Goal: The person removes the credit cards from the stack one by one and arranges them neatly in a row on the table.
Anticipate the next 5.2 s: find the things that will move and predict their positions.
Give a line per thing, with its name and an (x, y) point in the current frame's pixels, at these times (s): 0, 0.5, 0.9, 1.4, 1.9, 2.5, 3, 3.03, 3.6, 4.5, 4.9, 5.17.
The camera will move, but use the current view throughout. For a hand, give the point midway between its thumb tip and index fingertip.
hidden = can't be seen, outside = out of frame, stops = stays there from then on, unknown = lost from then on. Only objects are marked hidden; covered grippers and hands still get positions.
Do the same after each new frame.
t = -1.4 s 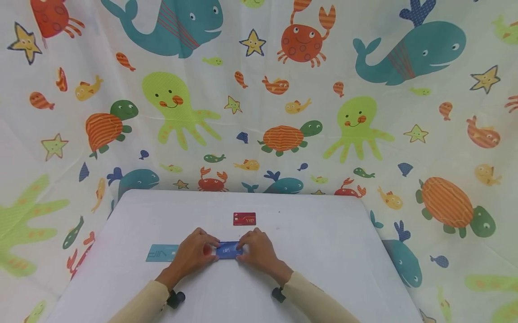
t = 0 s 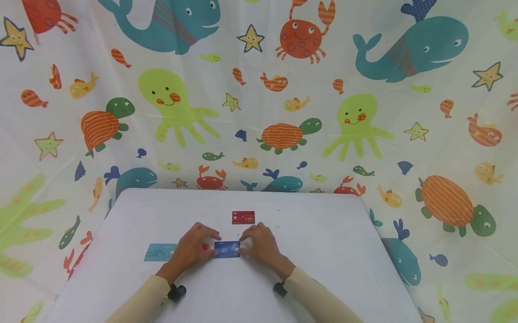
left hand: (215, 246) (222, 237) (224, 234) (227, 228) (230, 225) (231, 222) (232, 221) (232, 221) (232, 219) (235, 222) (236, 224) (237, 227)
right hand: (233, 245) (238, 236) (242, 230) (245, 225) (247, 222) (246, 220) (245, 220) (245, 220) (245, 219) (249, 220) (251, 224) (252, 226)

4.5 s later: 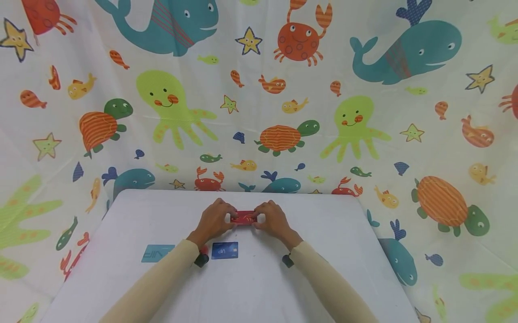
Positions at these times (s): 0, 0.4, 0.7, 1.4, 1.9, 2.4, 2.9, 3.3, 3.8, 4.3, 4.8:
red VIP card: (244, 217) (245, 220) (247, 223) (248, 231) (251, 238) (252, 243) stops
left hand: (233, 222) (234, 225) (235, 227) (235, 235) (238, 242) (240, 247) (241, 249) (242, 249) (242, 249) (240, 247) (237, 240)
right hand: (247, 221) (249, 225) (250, 227) (250, 235) (253, 243) (255, 247) (256, 249) (256, 249) (257, 249) (257, 245) (258, 235)

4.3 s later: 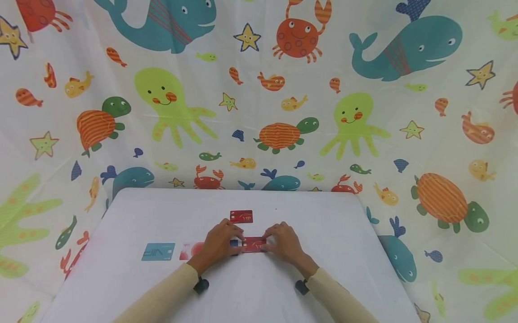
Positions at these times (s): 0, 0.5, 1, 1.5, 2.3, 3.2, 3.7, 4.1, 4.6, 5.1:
red VIP card: (241, 216) (241, 216) (241, 216) (241, 216) (242, 216) (241, 216) (242, 216) (243, 216) (247, 217) (252, 222)
left hand: (240, 245) (236, 238) (232, 229) (229, 224) (229, 222) (230, 220) (230, 219) (232, 221) (236, 223) (239, 226)
right hand: (257, 243) (258, 233) (257, 226) (253, 222) (246, 219) (244, 219) (244, 219) (247, 220) (251, 222) (255, 226)

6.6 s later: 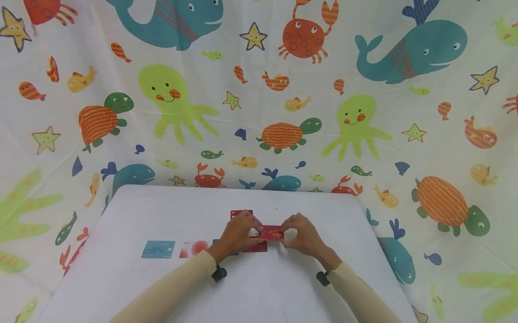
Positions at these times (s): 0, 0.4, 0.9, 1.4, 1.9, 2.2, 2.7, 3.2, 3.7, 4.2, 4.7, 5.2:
red VIP card: (272, 232) (277, 235) (280, 237) (284, 241) (283, 243) (283, 244) (283, 244) stops
left hand: (260, 236) (265, 239) (270, 241) (273, 245) (273, 246) (273, 246) (271, 245) (262, 241) (249, 234) (237, 227) (231, 223) (232, 222)
right hand: (275, 238) (280, 240) (285, 242) (288, 247) (286, 247) (285, 248) (283, 246) (274, 240) (266, 232) (258, 226) (250, 224) (245, 221)

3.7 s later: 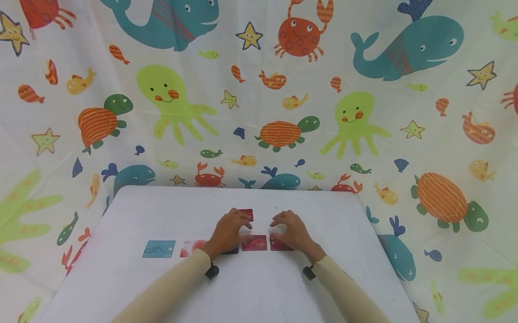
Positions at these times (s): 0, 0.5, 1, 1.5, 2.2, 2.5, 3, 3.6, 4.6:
red VIP card: (244, 214) (244, 214) (244, 214) (242, 216) (242, 217) (242, 217) (243, 218) (245, 219) (257, 221)
left hand: (248, 233) (236, 226) (230, 222) (231, 221) (233, 222) (232, 222) (233, 222) (235, 224) (247, 226)
right hand: (265, 230) (257, 225) (249, 222) (244, 220) (244, 219) (243, 220) (244, 221) (248, 224) (260, 226)

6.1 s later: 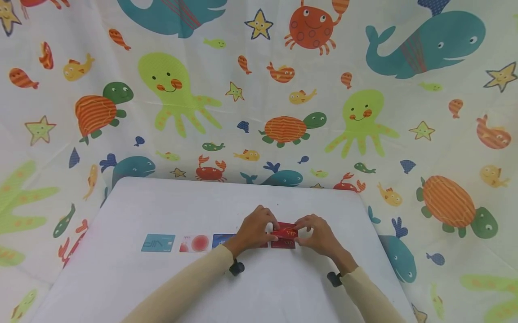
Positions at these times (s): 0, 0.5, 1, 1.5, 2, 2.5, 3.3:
red VIP card: (285, 231) (291, 233) (297, 234) (303, 235) (305, 237) (308, 238) (309, 239)
left hand: (275, 234) (283, 236) (288, 238) (294, 240) (297, 241) (300, 241) (301, 242)
right hand: (289, 235) (296, 237) (301, 237) (306, 240) (309, 241) stops

